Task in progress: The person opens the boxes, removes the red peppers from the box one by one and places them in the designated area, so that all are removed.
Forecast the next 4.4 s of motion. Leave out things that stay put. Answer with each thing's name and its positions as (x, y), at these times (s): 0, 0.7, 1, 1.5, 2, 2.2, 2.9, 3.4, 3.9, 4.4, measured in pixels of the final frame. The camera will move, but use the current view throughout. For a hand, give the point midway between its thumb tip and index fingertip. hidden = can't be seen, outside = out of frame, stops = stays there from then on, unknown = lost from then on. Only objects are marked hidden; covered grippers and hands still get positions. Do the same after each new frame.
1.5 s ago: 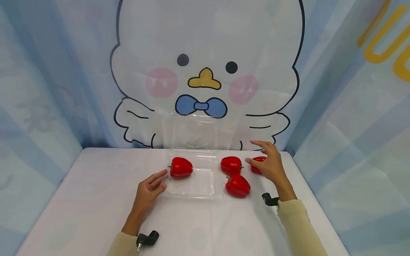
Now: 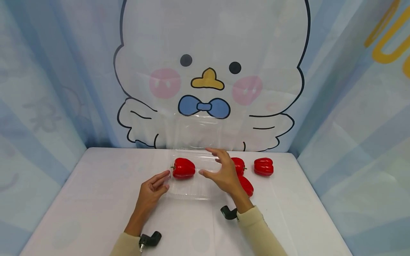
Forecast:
red bell pepper: (184, 168) (184, 168) (184, 168) (184, 168) (184, 168) (186, 167) (199, 162) (212, 158) (222, 158) (237, 160)
right hand: (204, 159) (190, 164) (186, 166) (181, 166) (182, 167) (185, 166) (198, 161) (210, 156) (221, 156) (236, 158)

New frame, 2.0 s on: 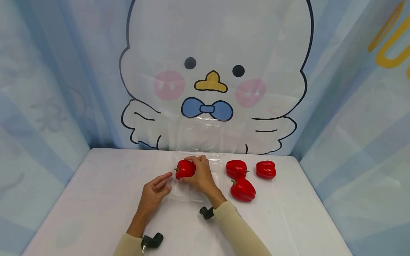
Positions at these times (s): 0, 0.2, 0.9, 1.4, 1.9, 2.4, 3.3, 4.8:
red bell pepper: (186, 169) (189, 168) (202, 164) (214, 159) (225, 160) (239, 162) (258, 170) (271, 189)
right hand: (185, 168) (187, 167) (200, 162) (212, 158) (223, 158) (238, 160) (257, 168) (271, 185)

